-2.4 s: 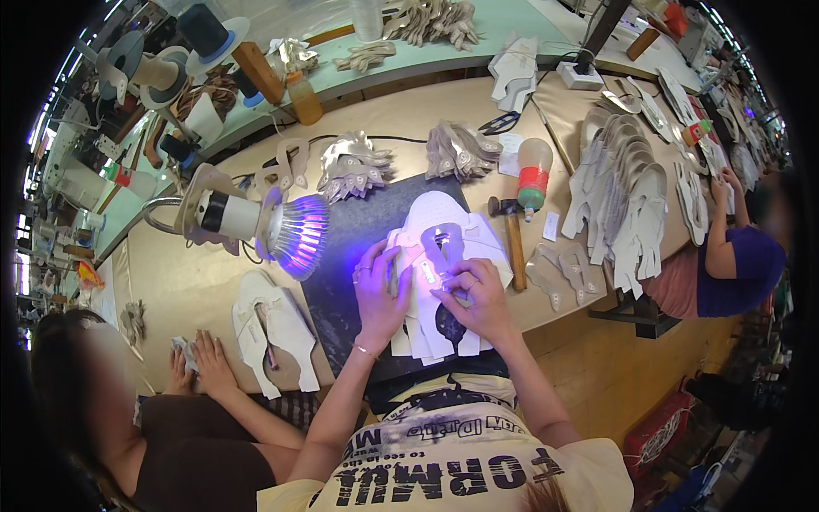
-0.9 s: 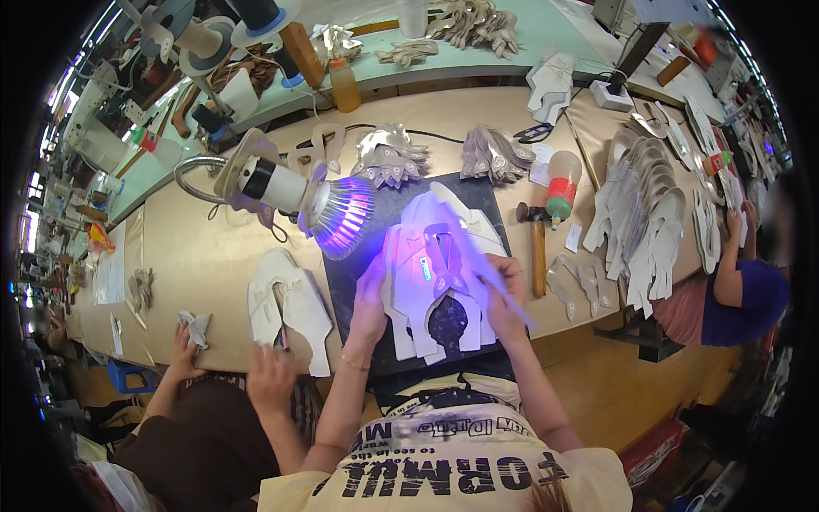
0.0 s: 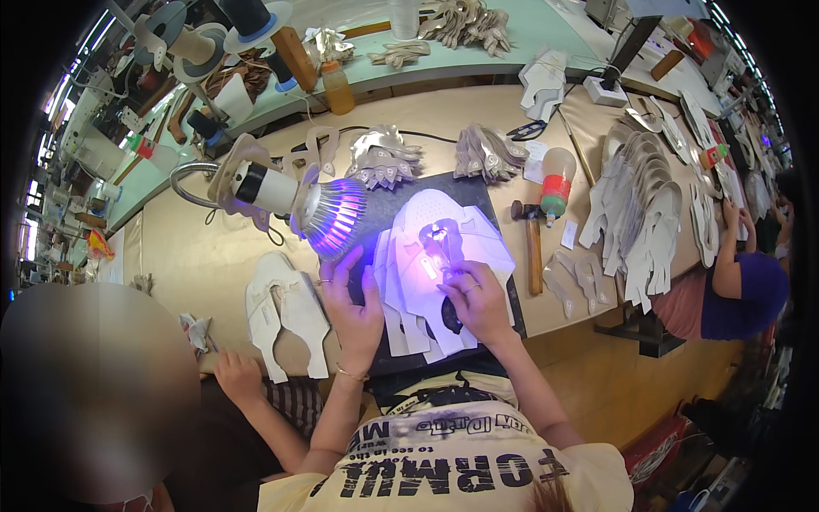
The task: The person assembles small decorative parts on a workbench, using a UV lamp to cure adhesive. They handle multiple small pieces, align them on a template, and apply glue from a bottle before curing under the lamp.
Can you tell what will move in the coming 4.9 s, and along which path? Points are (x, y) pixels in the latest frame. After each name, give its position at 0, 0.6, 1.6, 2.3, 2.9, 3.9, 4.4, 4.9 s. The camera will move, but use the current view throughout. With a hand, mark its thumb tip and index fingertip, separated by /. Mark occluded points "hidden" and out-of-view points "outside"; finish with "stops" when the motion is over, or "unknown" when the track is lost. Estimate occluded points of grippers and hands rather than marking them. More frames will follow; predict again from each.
left hand: (371, 277)/(366, 251) (434, 294)/(432, 274) (433, 292)/(439, 273) stops
right hand: (444, 287)/(453, 282) (448, 274)/(453, 266) (453, 249)/(455, 246) (444, 260)/(452, 251) (442, 264)/(450, 257) unknown

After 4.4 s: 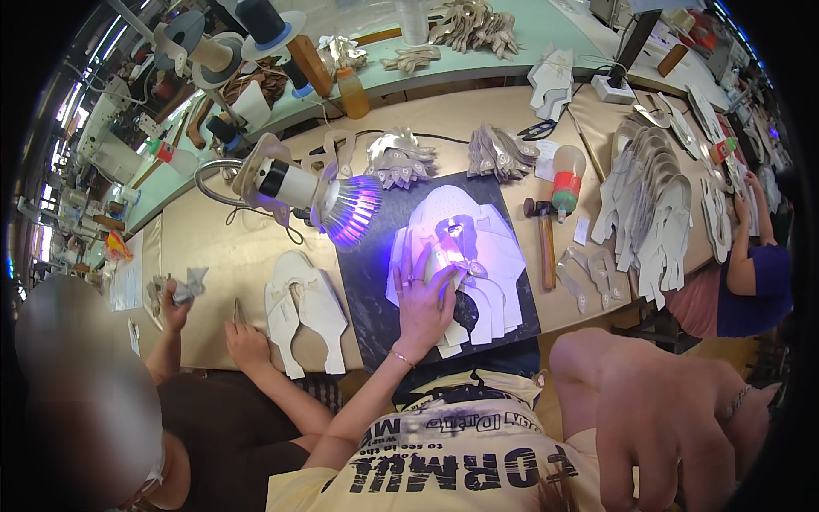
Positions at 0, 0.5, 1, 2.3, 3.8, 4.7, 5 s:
metallic U-shaped trim piece: (456, 239) (456, 239) (455, 234) (440, 236) (435, 233) stops
left hand: (450, 287)/(455, 269) (451, 288)/(454, 270) (450, 292)/(453, 271) (440, 285)/(444, 267) (441, 285)/(444, 268) (440, 287)/(443, 261) (440, 283)/(443, 257)

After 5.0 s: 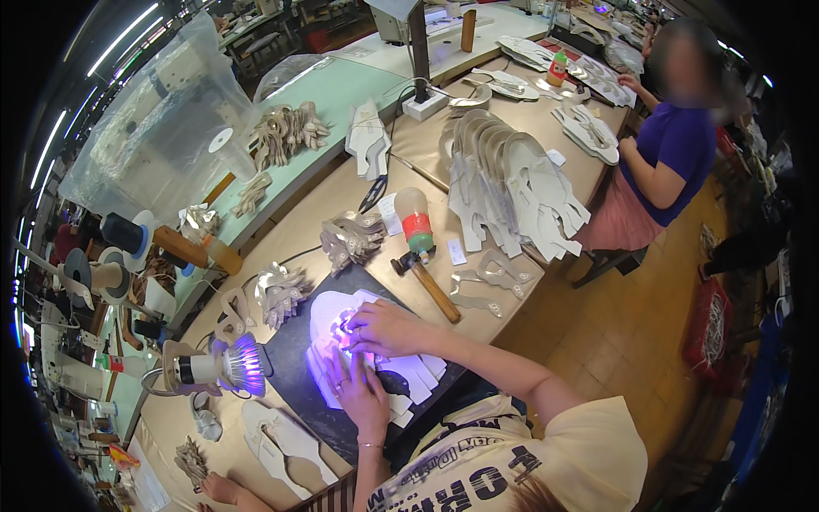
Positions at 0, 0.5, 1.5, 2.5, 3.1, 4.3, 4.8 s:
white shoe upper: (337, 330) (337, 330) (337, 330) (337, 330) (337, 330) (337, 330) (366, 361)
metallic U-shaped trim piece: (344, 326) (345, 325) (343, 319) (353, 324) (358, 335) (500, 356) (472, 271)
left hand: (368, 370)/(357, 349) (366, 371)/(355, 352) (380, 367)/(366, 345) (348, 337)/(350, 319) (346, 304)/(332, 292) (343, 308)/(322, 297) (332, 346)/(318, 350)
right hand: (358, 353)/(353, 337) (358, 353)/(354, 337) (346, 297)/(355, 304) (366, 308)/(346, 300) (377, 313)/(365, 310) (515, 344)/(515, 335) (490, 257)/(484, 243)

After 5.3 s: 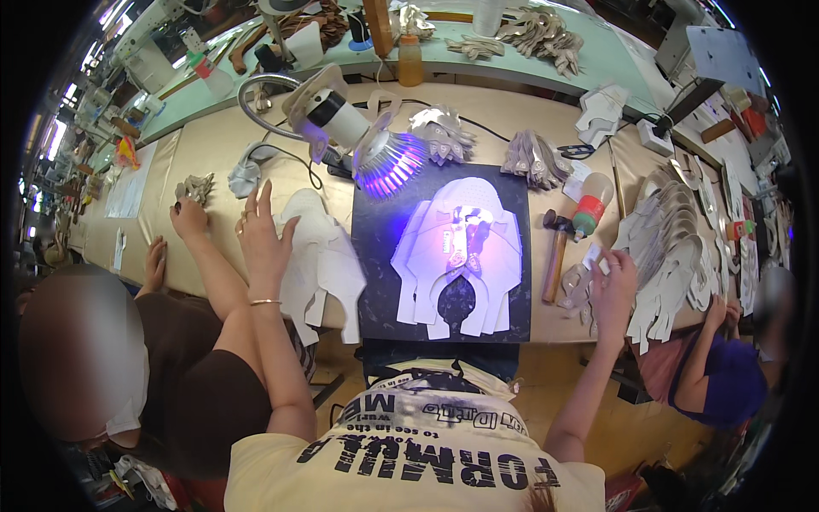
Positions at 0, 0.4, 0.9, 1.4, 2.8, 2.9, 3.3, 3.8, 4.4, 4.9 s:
metallic U-shaped trim piece: (467, 237) (470, 232) (472, 229) (473, 227) (478, 242) (475, 237) (473, 246) (470, 246) (469, 242) (583, 342)
left hand: (290, 208)/(280, 194) (422, 249)/(421, 220) unknown
right hand: (591, 267)/(599, 253) (448, 277)/(447, 259) (459, 271)/(455, 264) (454, 280)/(450, 266) (516, 252)/(508, 241) (515, 251)/(506, 232) (493, 227)/(493, 216) (510, 366)/(511, 339) (474, 259)/(472, 247) (600, 332)/(618, 292)

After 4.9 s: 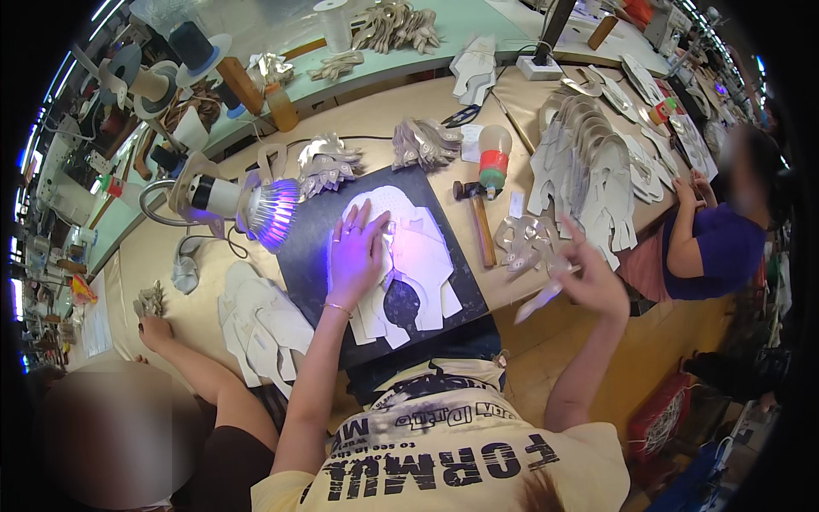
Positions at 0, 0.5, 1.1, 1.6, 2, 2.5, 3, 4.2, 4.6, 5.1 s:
white shoe upper: (397, 253) (397, 253) (394, 258) (276, 322) (267, 321) stops
metallic U-shaped trim piece: (543, 288) (607, 211) (487, 250) (477, 231) (474, 224) stops
metallic U-shaped trim piece: hidden hidden hidden (382, 249) (380, 241) (379, 232) (380, 242) (390, 245) (383, 256) (482, 352)
left hand: (377, 235)/(385, 215) (373, 230)/(357, 207) (370, 250)/(348, 230) (246, 310)/(230, 297) (336, 264)/(335, 245) (354, 258)/(351, 236) (357, 260)/(358, 231) (366, 234)/(372, 208) (361, 236)/(373, 208) (363, 232)/(354, 206)
right hand: (554, 271)/(555, 226) (607, 200)/(606, 183) (483, 233)/(480, 226) (479, 211)/(482, 183) (380, 297)/(372, 275) (375, 282)/(373, 265) (375, 247)/(377, 241) (390, 225)/(383, 215) (413, 262)/(406, 254) (509, 340)/(504, 325)

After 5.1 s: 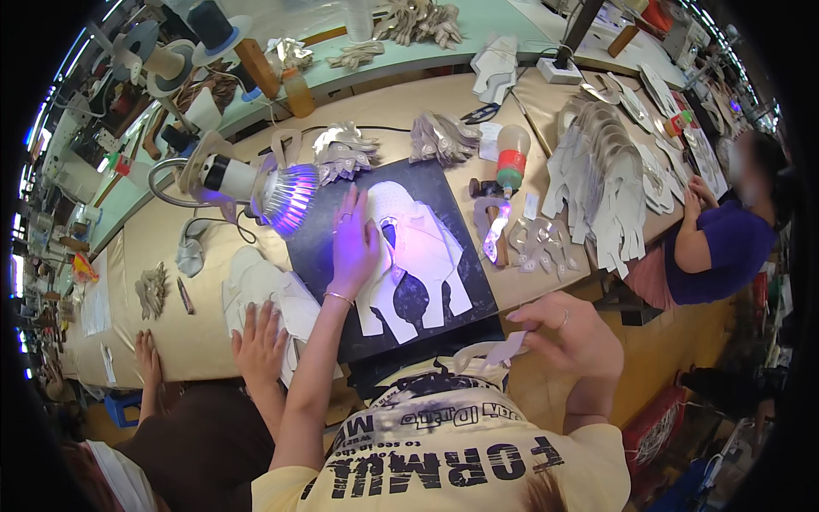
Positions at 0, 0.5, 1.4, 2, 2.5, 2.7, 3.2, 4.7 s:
white shoe upper: (403, 253) (398, 254) (280, 310) (266, 319) stops
white shoe upper: hidden hidden (394, 254) (394, 254) (394, 254) (394, 254) (394, 254) (404, 268)
metallic U-shaped trim piece: (493, 352) (496, 232) (493, 222) stops
metallic U-shaped trim piece: hidden hidden (393, 243) (392, 241) (401, 219) (406, 214) (410, 238) (496, 323)
left hand: (375, 223)/(368, 197) (386, 222)/(362, 193) (234, 293)/(207, 263) (395, 300)/(370, 245) (396, 301)/(378, 250) (397, 298)/(378, 250) (379, 224)/(367, 207) (385, 214)/(373, 205)
right hand: (520, 341)/(516, 326) (502, 230)/(512, 222) (412, 246)/(410, 222) (403, 288)/(401, 275) (401, 184)/(401, 186) (422, 175)/(420, 180) (427, 219)/(421, 211) (524, 326)/(521, 315)

